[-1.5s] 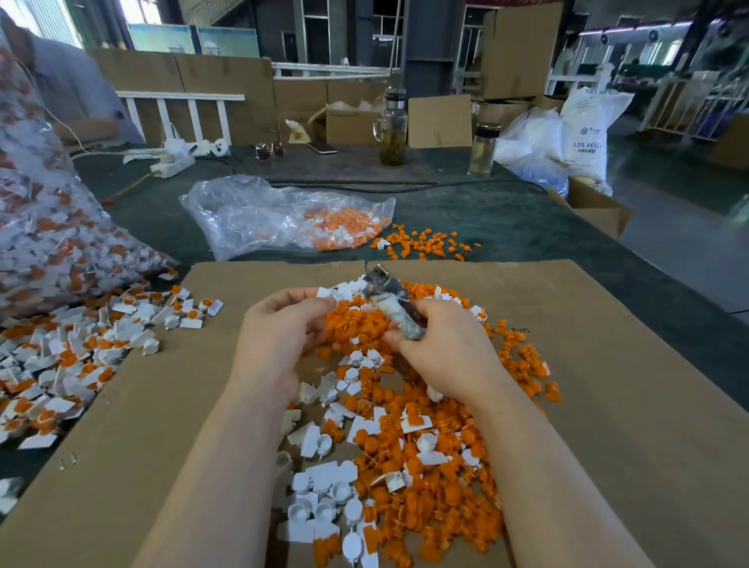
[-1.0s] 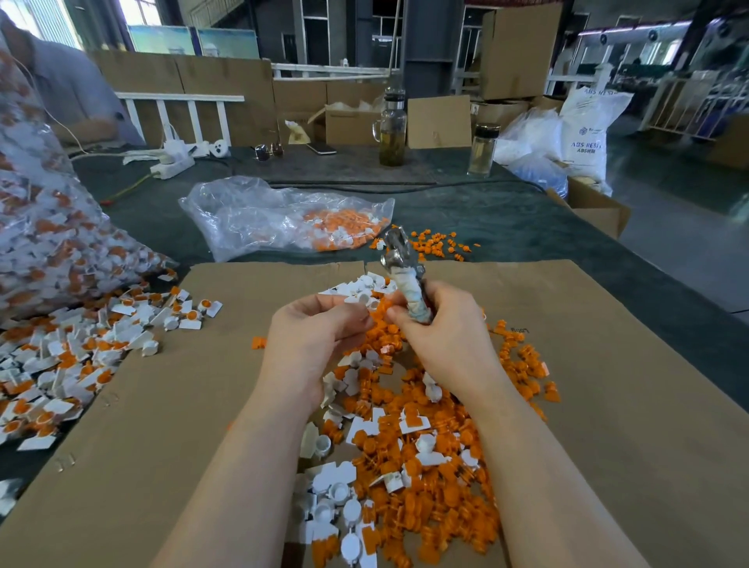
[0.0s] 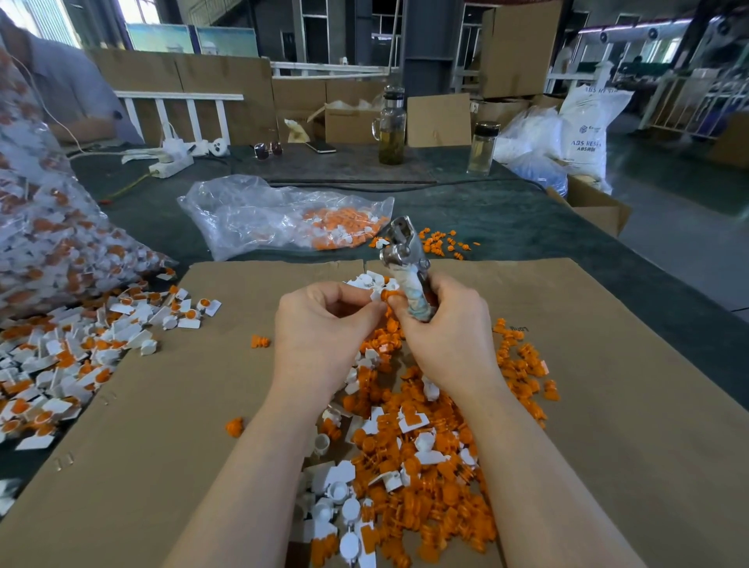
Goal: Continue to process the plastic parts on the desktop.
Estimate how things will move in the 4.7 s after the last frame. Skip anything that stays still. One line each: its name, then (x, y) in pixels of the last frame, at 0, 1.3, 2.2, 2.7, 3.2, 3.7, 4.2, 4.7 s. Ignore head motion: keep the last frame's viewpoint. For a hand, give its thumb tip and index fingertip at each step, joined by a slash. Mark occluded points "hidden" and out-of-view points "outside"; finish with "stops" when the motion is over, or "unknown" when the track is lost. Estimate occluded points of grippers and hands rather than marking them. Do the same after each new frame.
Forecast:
red-handled pliers wrapped with tape: (411, 281) (405, 286) (413, 286) (407, 287) (415, 288) (407, 310) stops
white plastic part: (376, 295) (373, 298) (358, 293) (372, 300) (359, 293) (356, 283) stops
orange plastic insert: (389, 295) (387, 298) (370, 294) (382, 301) (369, 294) (366, 283) stops
left hand: (381, 302)/(379, 301) (378, 304)/(375, 305) (370, 295)/(361, 298) (381, 300)/(371, 306) (366, 296)/(359, 298) (363, 287)/(360, 285) stops
right hand: (388, 295)/(404, 295) (389, 304)/(393, 299) (388, 304)/(393, 296) (379, 302)/(386, 284) (392, 308)/(394, 296) (391, 338)/(390, 323) (390, 339)/(389, 323) (389, 341)/(385, 310)

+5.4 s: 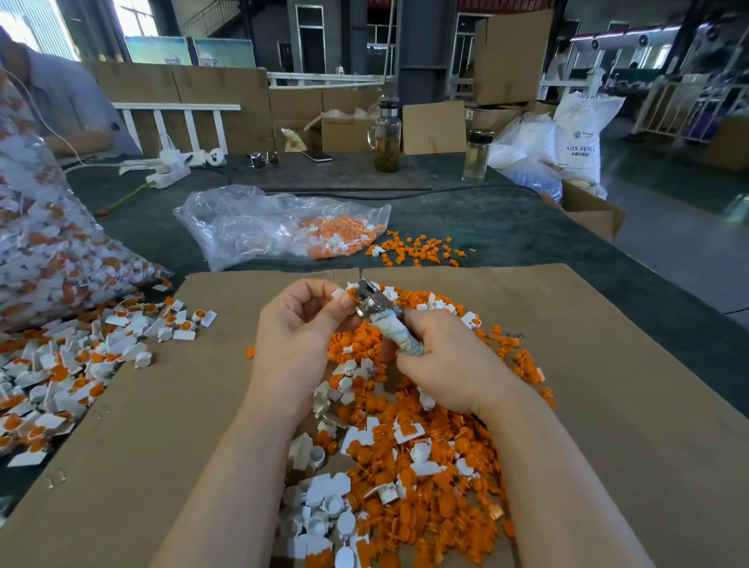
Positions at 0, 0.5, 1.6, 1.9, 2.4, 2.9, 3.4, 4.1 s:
red-handled pliers wrapped with tape: (394, 328) (403, 319) (354, 313) (384, 291) (352, 334) (370, 322) (385, 286) (413, 259)
white plastic part: (343, 293) (224, 308) hidden hidden hidden hidden hidden hidden
orange plastic insert: (351, 293) (216, 303) hidden hidden hidden hidden hidden hidden
left hand: (349, 298)/(348, 299) (221, 310)/(223, 307) (361, 315)/(355, 302) (325, 290)/(319, 283) (261, 340)/(257, 318) (345, 368)/(330, 348) (363, 389)/(351, 373) (364, 313)/(361, 313)
right hand: (391, 349)/(389, 352) (403, 338)/(410, 340) (374, 356)/(374, 293) (400, 324)/(399, 320) (379, 353)/(377, 327) (378, 342)/(394, 334) (381, 318)/(384, 326) (391, 302)/(384, 300)

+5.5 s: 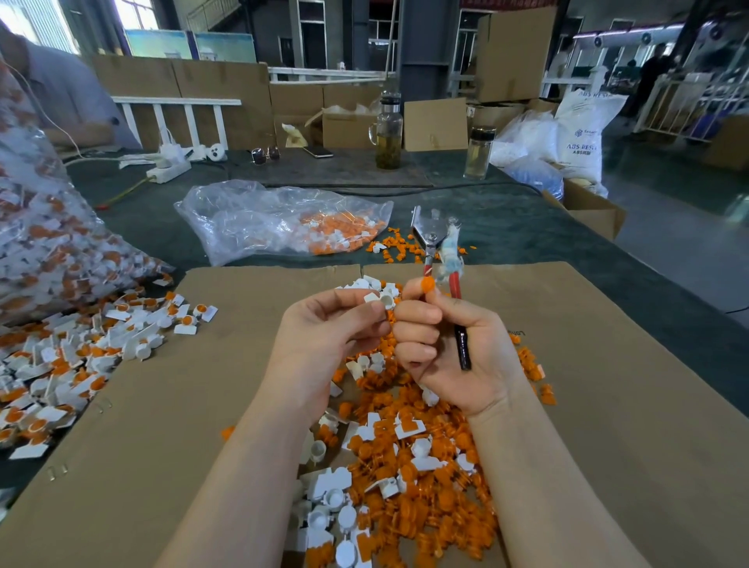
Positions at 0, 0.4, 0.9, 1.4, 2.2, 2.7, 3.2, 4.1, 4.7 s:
red-handled pliers wrapped with tape: (445, 272) (530, 260) (547, 282) (386, 308) (367, 332) (374, 325) (428, 253) (395, 261) (397, 264)
white plastic part: (379, 300) (350, 297) (339, 301) (308, 293) (311, 295) (314, 294) (364, 300) (371, 296) (350, 293)
orange plastic insert: (427, 283) (472, 315) (514, 344) (546, 367) stops
orange plastic insert: hidden hidden hidden hidden hidden hidden (385, 295) (379, 293) (357, 295)
left hand: (383, 308)/(382, 302) (355, 304)/(351, 298) (343, 303)/(334, 298) (312, 295)/(300, 289) (312, 294)/(301, 290) (317, 295)/(305, 291) (368, 305)/(360, 302) (377, 300)/(368, 296) (351, 293)/(349, 297)
right hand: (418, 292)/(415, 291) (512, 295)/(511, 305) (545, 325)/(558, 330) (395, 334)/(403, 340) (392, 355)/(394, 340) (389, 349)/(394, 341) (394, 296)/(392, 291) (381, 292)/(386, 283) (386, 316)/(383, 310)

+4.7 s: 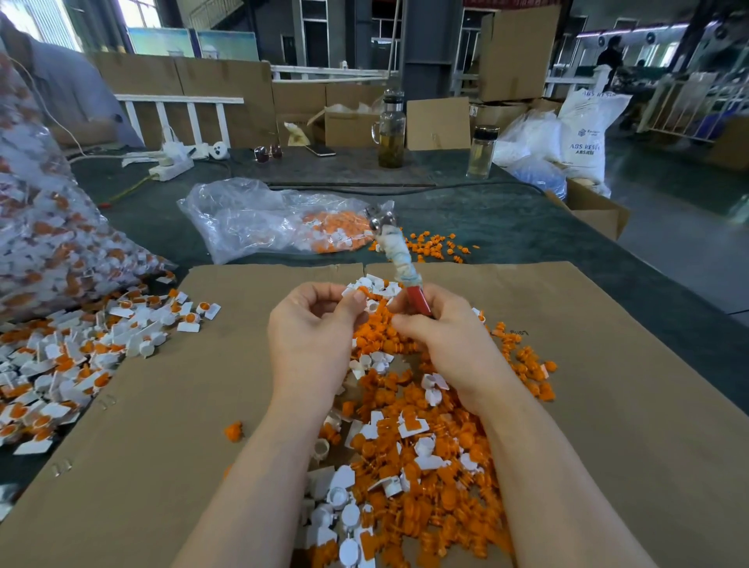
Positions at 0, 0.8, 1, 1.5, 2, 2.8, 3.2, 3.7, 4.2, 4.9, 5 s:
red-handled pliers wrapped with tape: (401, 262) (393, 312) (391, 314) (380, 314) (405, 281) (378, 309) (378, 301) (390, 283) (390, 281) (402, 259) (401, 258)
white plastic part: (355, 292) (330, 278) (328, 278) (319, 279) (268, 303) (192, 338) stops
orange plastic insert: (362, 294) (338, 278) (336, 278) (328, 276) (271, 299) (190, 332) stops
left hand: (355, 292)/(353, 295) (332, 281)/(333, 280) (328, 280)/(331, 280) (323, 283)/(327, 281) (164, 336)/(172, 323) (354, 371)/(354, 358) (363, 339)/(357, 325) (363, 343)/(374, 339) (370, 363)/(378, 338) (371, 311)/(367, 309) (375, 310)/(367, 307)
right hand: (390, 315)/(386, 308) (397, 365)/(396, 338) (402, 362)/(390, 342) (397, 354)/(377, 335) (416, 321)/(409, 330) (384, 340)/(395, 342) (378, 332)/(382, 337) (385, 318)/(391, 330) (386, 316)/(392, 330) (392, 294)/(396, 306) (391, 293)/(396, 302)

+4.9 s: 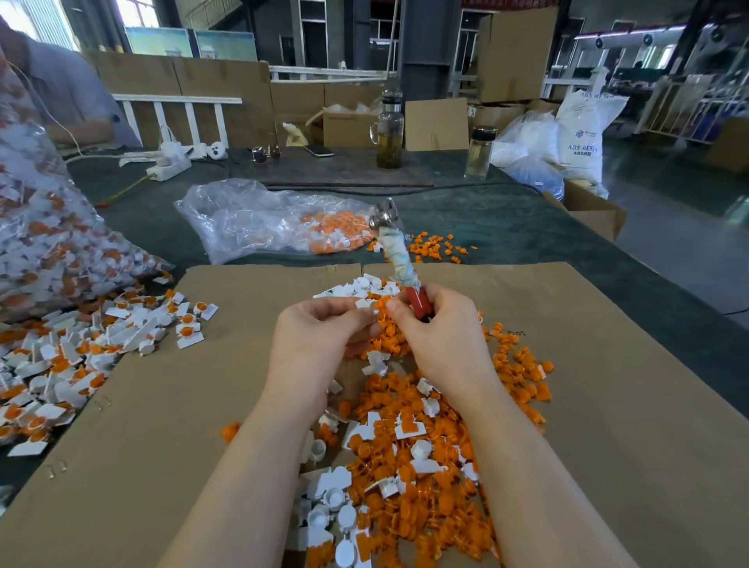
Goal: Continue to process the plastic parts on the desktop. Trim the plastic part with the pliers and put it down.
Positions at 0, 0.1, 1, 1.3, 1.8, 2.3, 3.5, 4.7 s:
red-handled pliers wrapped with tape: (399, 260) (398, 259) (395, 258) (397, 259) (535, 280) (364, 327) (409, 259) (395, 258)
white plastic part: (365, 305) (364, 302) (373, 294) (360, 297) (331, 295) (265, 282) (359, 299) (377, 294)
orange plastic insert: (385, 302) (383, 301) (384, 292) (386, 296) (464, 303) (532, 308) stops
left hand: (368, 311)/(364, 309) (372, 310)/(364, 308) (381, 302)/(375, 297) (364, 297)/(362, 303) (331, 299)/(325, 296) (270, 281)/(258, 283) (360, 303)/(355, 305) (378, 301)/(385, 293)
right hand: (389, 294)/(393, 306) (388, 294)/(393, 303) (386, 293)/(393, 292) (386, 293)/(394, 303) (532, 317)/(552, 327) (372, 348)/(388, 350) (396, 306)/(394, 297) (388, 298)/(398, 273)

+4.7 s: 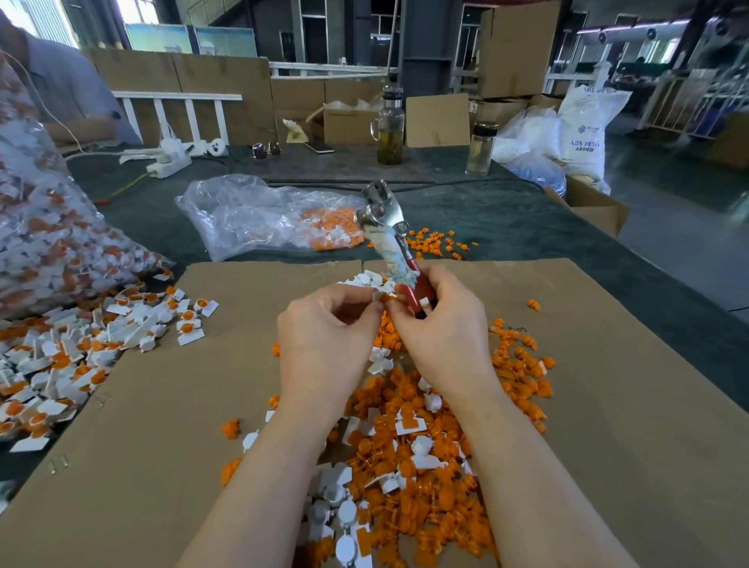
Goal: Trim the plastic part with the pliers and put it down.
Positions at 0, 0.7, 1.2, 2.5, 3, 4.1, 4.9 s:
red-handled pliers wrapped with tape: (396, 254) (396, 253) (393, 255) (373, 309) (400, 283) (409, 309) (402, 313)
white plastic part: (377, 290) (378, 294) (363, 292) (314, 277) (239, 300) hidden hidden
orange plastic insert: (385, 297) (385, 296) (372, 294) (322, 277) (237, 295) hidden hidden
left hand: (378, 298)/(385, 290) (377, 297)/(383, 289) (368, 288)/(364, 290) (321, 280)/(320, 277) (241, 300)/(248, 296) (379, 356)/(387, 342) (348, 325)/(362, 317)
right hand: (388, 294)/(398, 269) (386, 295)/(396, 267) (385, 298)/(389, 273) (387, 352)/(380, 340) (411, 324)/(406, 331) (422, 331)/(435, 329) (417, 334)/(434, 334)

